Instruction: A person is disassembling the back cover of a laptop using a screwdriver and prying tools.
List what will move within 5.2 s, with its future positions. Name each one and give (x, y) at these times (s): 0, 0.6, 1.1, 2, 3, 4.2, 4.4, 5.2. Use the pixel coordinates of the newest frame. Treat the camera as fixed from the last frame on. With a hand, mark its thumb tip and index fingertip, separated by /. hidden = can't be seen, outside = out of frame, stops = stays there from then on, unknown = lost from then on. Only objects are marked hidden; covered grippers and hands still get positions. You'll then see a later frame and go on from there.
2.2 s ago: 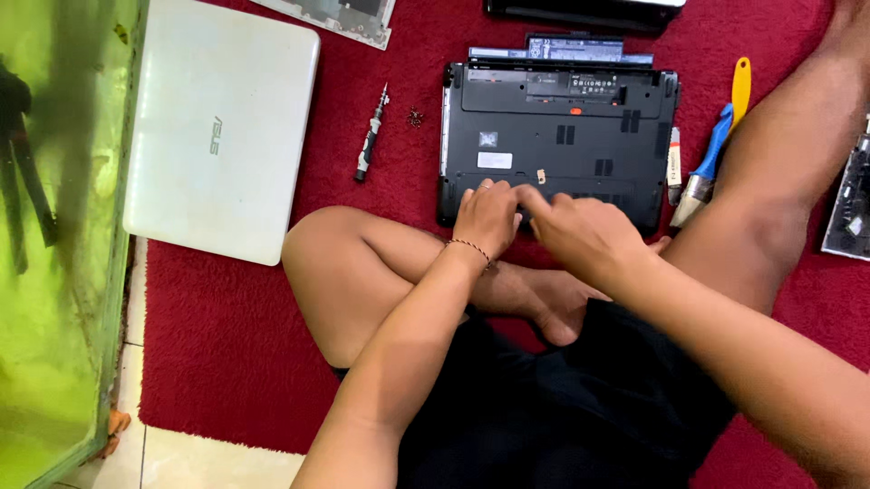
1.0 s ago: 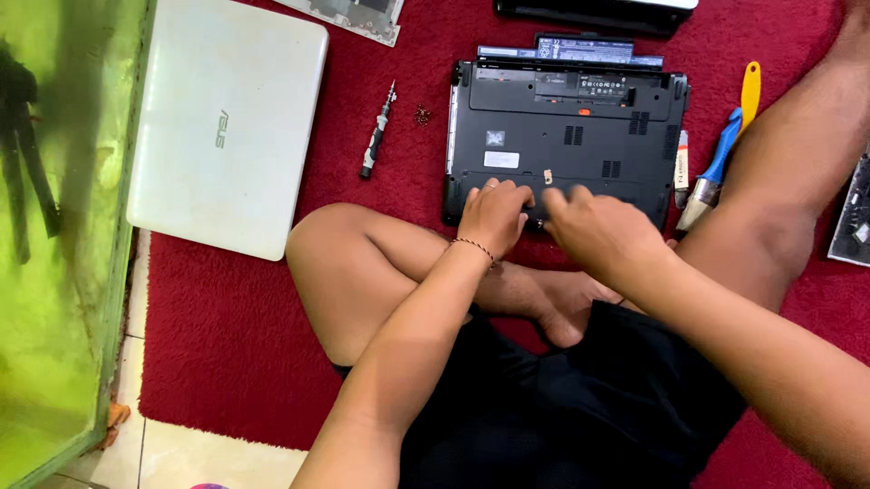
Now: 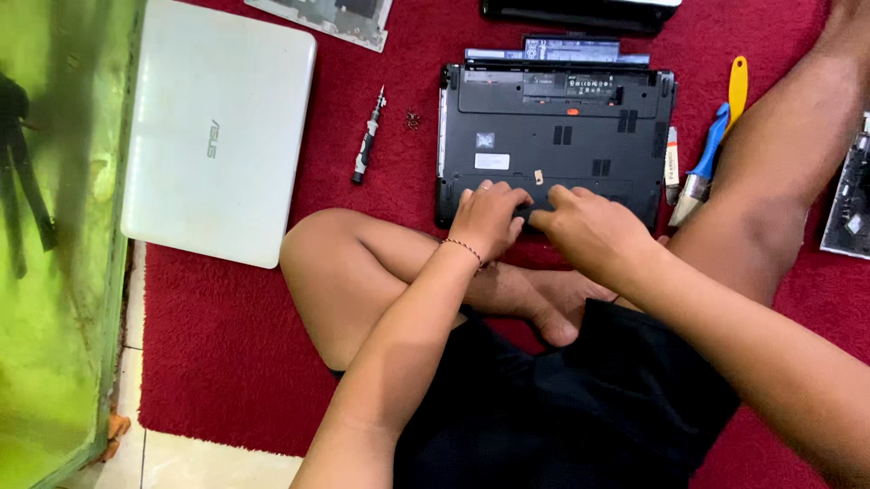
left hand: (521, 220)/(526, 205) (540, 223)/(547, 219) (537, 223)/(532, 217) (529, 223)/(527, 219) (532, 224)/(528, 217) (546, 233)/(554, 196) (530, 220)/(525, 218) (546, 232)/(544, 213)
right hand: (553, 220)/(548, 224) (551, 226)/(567, 218) (543, 222)/(548, 212) (540, 229)/(540, 208) (550, 226)/(540, 201) (557, 220)/(546, 195) (533, 227)/(530, 204) (540, 221)/(542, 190)

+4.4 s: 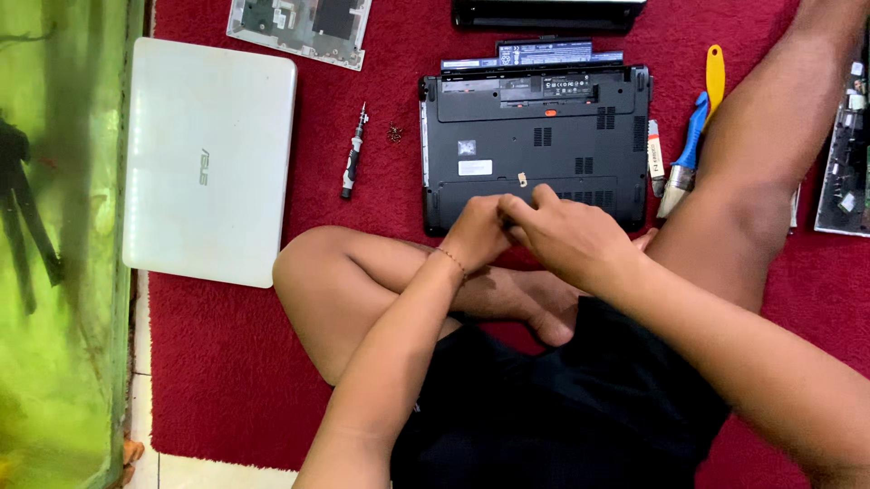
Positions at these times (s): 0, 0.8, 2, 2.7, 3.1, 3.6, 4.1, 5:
red-handled screwdriver: (508, 220) (521, 218) hidden (540, 226) (568, 226) hidden hidden hidden
left hand: (519, 222)/(514, 221) (533, 233)/(529, 215) (502, 234)/(510, 204) (506, 233)/(512, 208) stops
right hand: (518, 230)/(513, 207) (523, 224)/(523, 193) (544, 227)/(535, 196) (549, 241)/(547, 216) (571, 234)/(573, 207) (540, 238)/(524, 213) (546, 241)/(519, 211) (546, 234)/(546, 222)

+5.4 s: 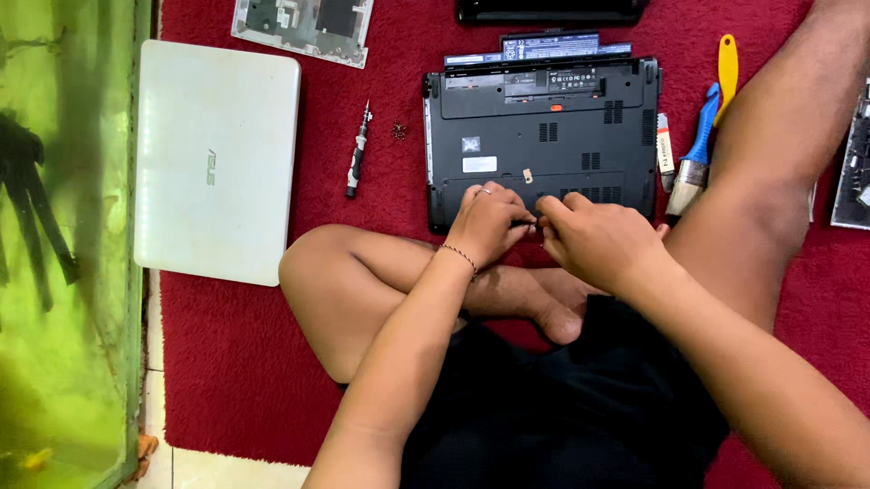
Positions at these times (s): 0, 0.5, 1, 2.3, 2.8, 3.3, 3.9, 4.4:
red-handled screwdriver: (541, 223) (555, 221) (548, 224) hidden hidden (541, 222) (573, 215) (659, 202)
tiny screw: hidden hidden hidden hidden hidden hidden (527, 222) (428, 153)
left hand: (524, 230)/(529, 223) (514, 239)/(517, 207) (511, 234)/(517, 212) (510, 226)/(515, 211) (511, 226)/(516, 211) (510, 226)/(516, 211) (516, 227)/(518, 220) (428, 153)/(432, 153)
right hand: (547, 229)/(556, 224) (562, 233)/(567, 215) (556, 234)/(562, 224) (545, 235)/(542, 220) (554, 231)/(540, 208) (553, 233)/(554, 221) (581, 227)/(584, 203) (673, 217)/(687, 196)

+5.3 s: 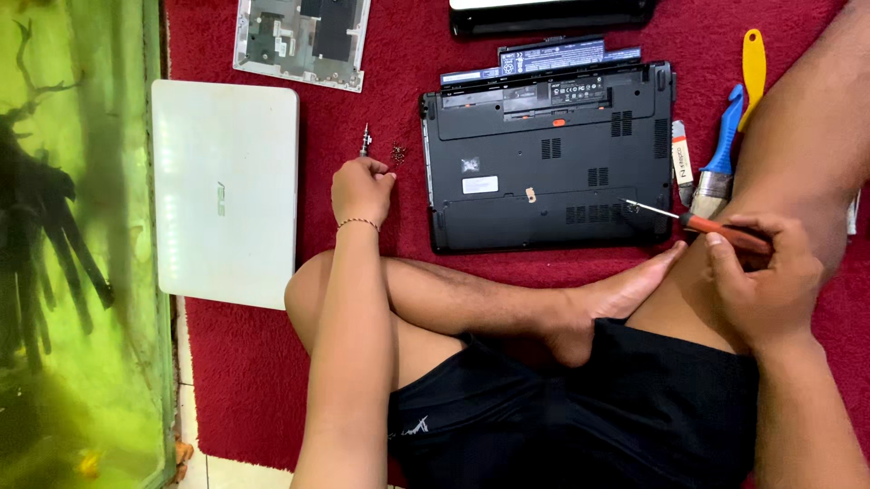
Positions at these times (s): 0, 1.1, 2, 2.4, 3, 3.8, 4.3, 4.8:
red-handled screwdriver: (695, 223) (720, 245) hidden hidden (693, 244) (698, 246) (695, 245) (706, 247)
left hand: (390, 176)/(387, 173) (577, 248)/(611, 194) (578, 250)/(603, 197) stops
right hand: (716, 236)/(741, 222) (711, 250)/(730, 246) (688, 251)/(676, 254) (693, 252)/(694, 243) (698, 263)/(691, 222) (709, 276)/(700, 227) (690, 262)/(695, 229) (706, 247)/(715, 218)

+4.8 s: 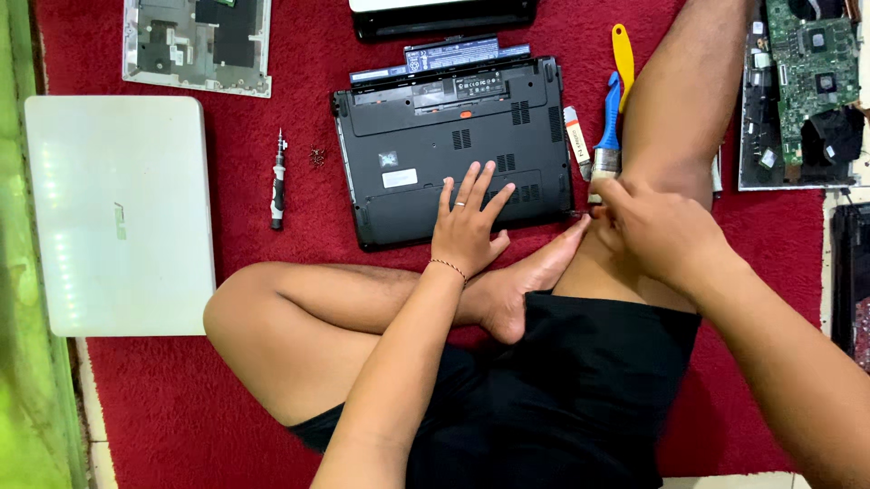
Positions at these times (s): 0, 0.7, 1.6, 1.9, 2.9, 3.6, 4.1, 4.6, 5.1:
red-handled screwdriver: (597, 212) (613, 216) (624, 50) (589, 56) stops
black laptop access cover panel: (464, 205) (464, 205) (464, 205) (464, 205) (464, 205) (464, 205) (464, 205) (471, 193) (474, 190)
tiny screw: hidden (540, 216) (345, 144) (313, 153) hidden hidden hidden hidden hidden
left hand: (499, 232)/(512, 187) (520, 231)/(521, 206) (345, 149)/(345, 143) (310, 157)/(308, 154) (378, 195)/(362, 218) (386, 201)/(362, 204) (372, 195)/(356, 186) (409, 245)/(380, 156) (407, 245)/(383, 158)
right hand: (601, 215)/(604, 189) (632, 225)/(635, 196) (634, 69)/(633, 59) (595, 90)/(592, 73) (531, 156)/(566, 101) (537, 149)/(560, 104) (431, 197)/(446, 177) (410, 191)/(437, 175) (402, 184)/(434, 178)

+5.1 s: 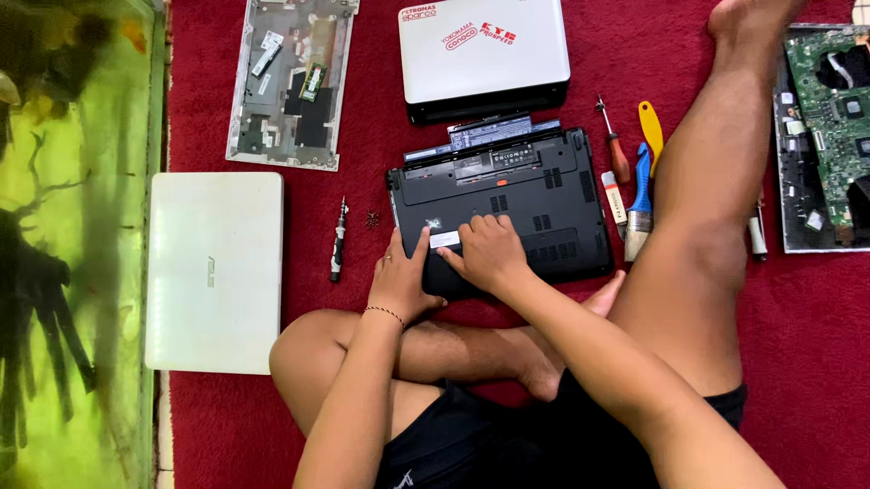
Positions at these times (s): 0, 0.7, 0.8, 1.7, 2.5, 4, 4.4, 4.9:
black laptop access cover panel: (504, 261) (483, 263) (477, 261) (481, 142) (477, 131) stops
left hand: (443, 306)/(425, 228) (430, 278)/(425, 265) (403, 269)/(398, 261) (401, 216)/(383, 179) (411, 216)/(408, 193) (477, 265)/(466, 258) stops
right hand: (441, 251)/(470, 245) (460, 244)/(484, 243) (492, 219)/(507, 222) (549, 157)/(581, 104) (560, 144)/(569, 117) (492, 264)/(498, 261) (494, 259)/(496, 252) (500, 249)/(503, 249)

